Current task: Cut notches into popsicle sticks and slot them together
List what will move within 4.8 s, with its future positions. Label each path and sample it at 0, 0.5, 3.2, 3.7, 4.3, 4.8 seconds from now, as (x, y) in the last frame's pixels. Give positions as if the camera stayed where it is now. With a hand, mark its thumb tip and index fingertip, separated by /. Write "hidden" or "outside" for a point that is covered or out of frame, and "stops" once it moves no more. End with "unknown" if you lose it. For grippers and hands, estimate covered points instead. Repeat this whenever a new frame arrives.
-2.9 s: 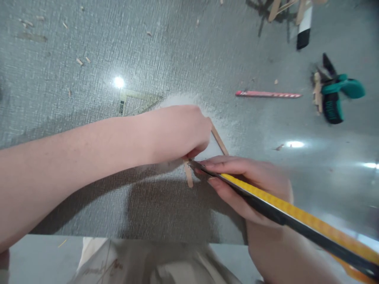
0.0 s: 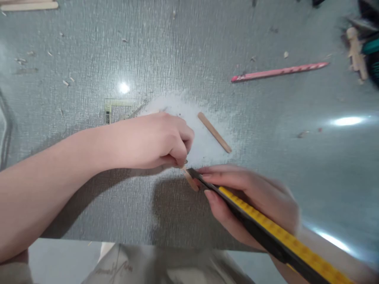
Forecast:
yellow and black utility knife: (269, 237) (260, 231) (240, 240) (257, 233) (294, 233) (322, 228)
notched popsicle stick: (186, 173) (186, 173) hidden hidden (190, 166) (189, 163)
right hand: (208, 189)/(201, 182) (205, 188)/(198, 182) (204, 194)/(195, 193) (208, 190)/(201, 182) (223, 191)/(216, 179) (225, 194)/(214, 186)

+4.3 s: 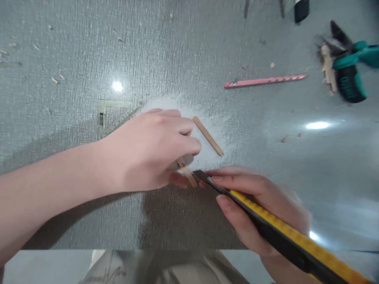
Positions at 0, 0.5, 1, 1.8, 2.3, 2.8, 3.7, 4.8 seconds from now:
yellow and black utility knife: (281, 235) (306, 230) (281, 222) (248, 211) (238, 217) (223, 209) (214, 209) (212, 211)
notched popsicle stick: (185, 170) (185, 167) (180, 165) (165, 164) (167, 159) stops
left hand: (186, 174)/(174, 162) (178, 148)/(170, 156) (161, 224)/(182, 178) (163, 183)/(177, 181) (163, 200)/(166, 187) (161, 203)/(163, 191) (163, 205)/(160, 196) (165, 204)/(162, 195)

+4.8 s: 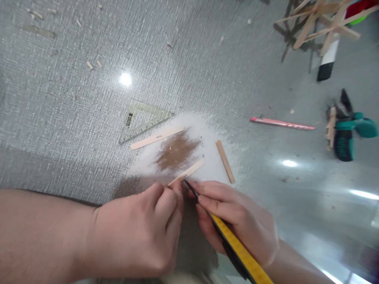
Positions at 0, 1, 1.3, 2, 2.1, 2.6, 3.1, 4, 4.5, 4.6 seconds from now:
yellow and black utility knife: (232, 243) (230, 241) (227, 242) (233, 242) (233, 241) (229, 238) (234, 243) (239, 248) (232, 247) (233, 248)
left hand: (177, 222)/(171, 210) (180, 221)/(179, 204) (179, 219)/(183, 203) (179, 220)/(183, 203) (179, 219)/(183, 203) (180, 220)/(172, 212) (186, 190)/(203, 162) (182, 189)/(207, 166) (183, 187)/(206, 166) (184, 187)/(206, 165)
right hand: (201, 206)/(196, 206) (201, 203)/(196, 204) (198, 203)/(192, 203) (203, 204)/(198, 203) (202, 203)/(197, 203) (200, 203)/(196, 203) (200, 199)/(197, 203) stops

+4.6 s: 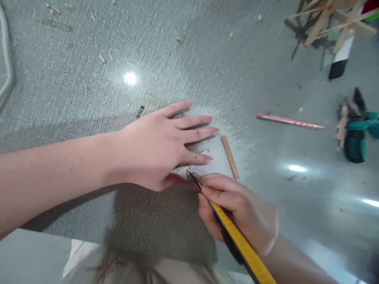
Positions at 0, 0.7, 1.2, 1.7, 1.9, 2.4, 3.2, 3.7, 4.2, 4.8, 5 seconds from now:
yellow and black utility knife: (236, 237) (236, 238) (266, 239) (306, 263) (304, 270) (266, 243) (255, 237) (255, 232) (237, 242) (252, 237) (254, 237)
left hand: (188, 180)/(211, 159) (180, 180)/(211, 160) (198, 189)/(200, 158) (186, 174)/(174, 171) (184, 171)/(203, 157) (180, 186)/(205, 160) (178, 181)/(210, 164) (177, 182)/(208, 167) (183, 183)/(208, 163) (178, 183)/(207, 165) (180, 184)/(206, 164)
right hand: (202, 193)/(200, 197) (201, 192)/(200, 196) (216, 195)/(210, 193) (233, 199)/(245, 193) (226, 205)/(231, 198) (208, 190)/(203, 189) (204, 184)/(195, 187) (202, 186)/(196, 187) (197, 194)/(197, 209) (201, 188)/(195, 190) (201, 188)/(196, 190)

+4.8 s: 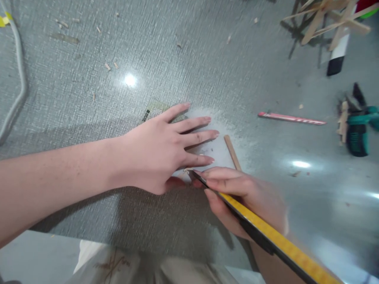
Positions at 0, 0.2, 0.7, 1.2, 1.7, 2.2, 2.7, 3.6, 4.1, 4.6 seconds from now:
yellow and black utility knife: (261, 233) (262, 232) (256, 240) (262, 238) (255, 248) (286, 239) (295, 225) (277, 234) (283, 236) (281, 239)
left hand: (184, 182)/(212, 164) (187, 184)/(211, 163) (181, 182)/(210, 162) (185, 184)/(211, 162) (185, 183)/(210, 163) (186, 186)/(211, 162) (184, 184)/(211, 161) (183, 185)/(212, 161) (187, 187)/(211, 164) (188, 155)/(189, 162)
right hand: (208, 187)/(202, 189) (207, 187)/(203, 189) (206, 190)/(205, 202) (208, 188)/(202, 190) (204, 192)/(204, 208) (206, 185)/(207, 187) (209, 185)/(212, 182) (205, 189)/(210, 185) (208, 191)/(212, 185) unknown

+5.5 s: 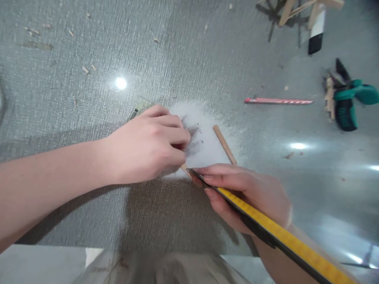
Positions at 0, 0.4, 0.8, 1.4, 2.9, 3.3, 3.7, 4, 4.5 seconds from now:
yellow and black utility knife: (269, 231) (266, 229) (263, 229) (281, 204) (276, 202) (278, 201) (275, 177) (276, 190) (276, 197)
left hand: (174, 154)/(169, 165) (176, 154)/(169, 166) (188, 162)/(171, 171) (170, 153)/(167, 171) (166, 155)/(167, 170) (166, 155)/(168, 171) (173, 152)/(165, 171) (164, 153)/(166, 173) (164, 153)/(166, 173)
right hand: (208, 188)/(200, 183) (207, 187)/(199, 182) (205, 188)/(196, 186) (206, 182)/(200, 187) (205, 179)/(200, 181) (207, 179)/(203, 182) (213, 178)/(215, 177) (208, 181)/(206, 180) (206, 183)/(205, 186)

